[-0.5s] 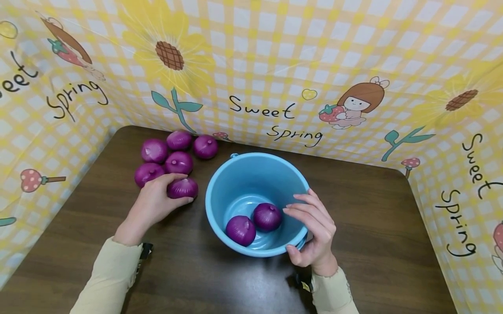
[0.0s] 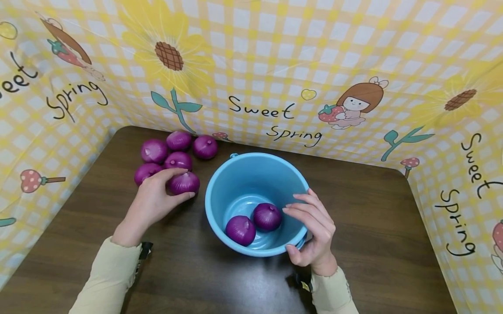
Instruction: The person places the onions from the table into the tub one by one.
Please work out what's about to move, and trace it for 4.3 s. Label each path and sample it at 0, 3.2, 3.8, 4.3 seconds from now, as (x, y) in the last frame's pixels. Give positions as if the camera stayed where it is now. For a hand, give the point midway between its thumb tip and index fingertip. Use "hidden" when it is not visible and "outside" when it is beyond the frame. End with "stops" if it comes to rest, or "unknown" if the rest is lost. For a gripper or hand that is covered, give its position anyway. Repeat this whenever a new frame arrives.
purple onion: (185, 183) (200, 160) (206, 161) (212, 163)
left hand: (183, 182) (194, 164) (199, 166) (205, 167)

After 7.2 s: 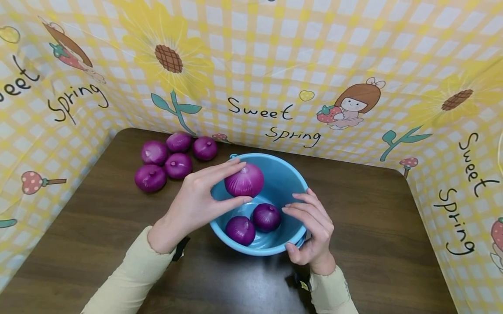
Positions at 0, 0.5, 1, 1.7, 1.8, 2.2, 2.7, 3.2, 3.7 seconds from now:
purple onion: (244, 181) (248, 200) stops
left hand: (239, 184) (238, 183) (234, 181) (218, 171) (215, 169) (206, 165) (199, 165) (183, 164) (169, 160)

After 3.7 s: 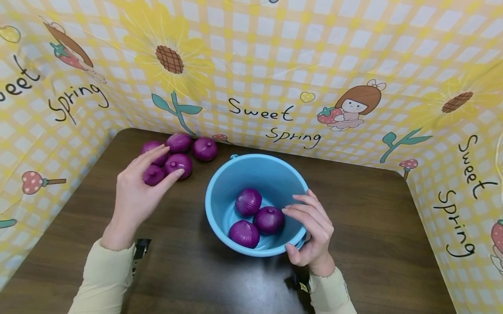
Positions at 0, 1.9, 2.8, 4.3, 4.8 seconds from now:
left hand: (169, 161) (144, 171) (145, 175) (145, 171) (146, 168)

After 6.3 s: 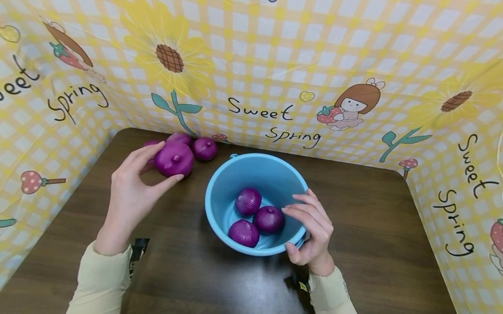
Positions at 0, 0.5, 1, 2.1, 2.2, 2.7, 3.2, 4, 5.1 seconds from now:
purple onion: (174, 160) (184, 160) (198, 163) (221, 176) (223, 178) (230, 185) (235, 190) (232, 209) (232, 209)
left hand: (167, 161) (175, 162) (189, 167) (211, 180) (213, 182) (222, 189) (225, 193) (220, 186) (196, 167)

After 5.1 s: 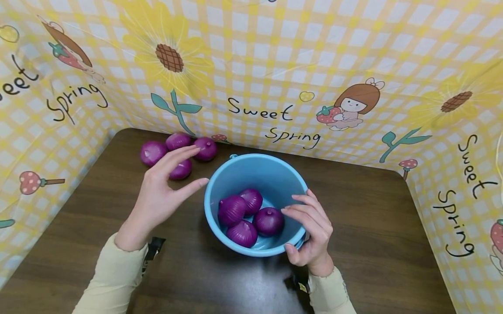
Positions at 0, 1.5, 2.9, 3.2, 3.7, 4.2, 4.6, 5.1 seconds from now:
left hand: (196, 167) (179, 161) stops

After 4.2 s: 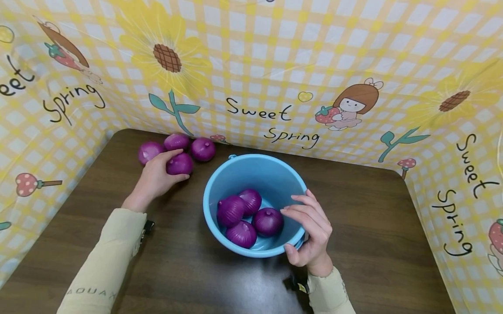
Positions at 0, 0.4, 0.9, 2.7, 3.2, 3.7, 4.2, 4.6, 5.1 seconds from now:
purple onion: (180, 165) (182, 165) (182, 164) (197, 153) (201, 155) (212, 161) (220, 166) (227, 172) (238, 180)
left hand: (178, 162) (180, 161) (177, 161) (191, 155) (197, 156) (206, 163) (215, 170) (221, 176) (232, 184)

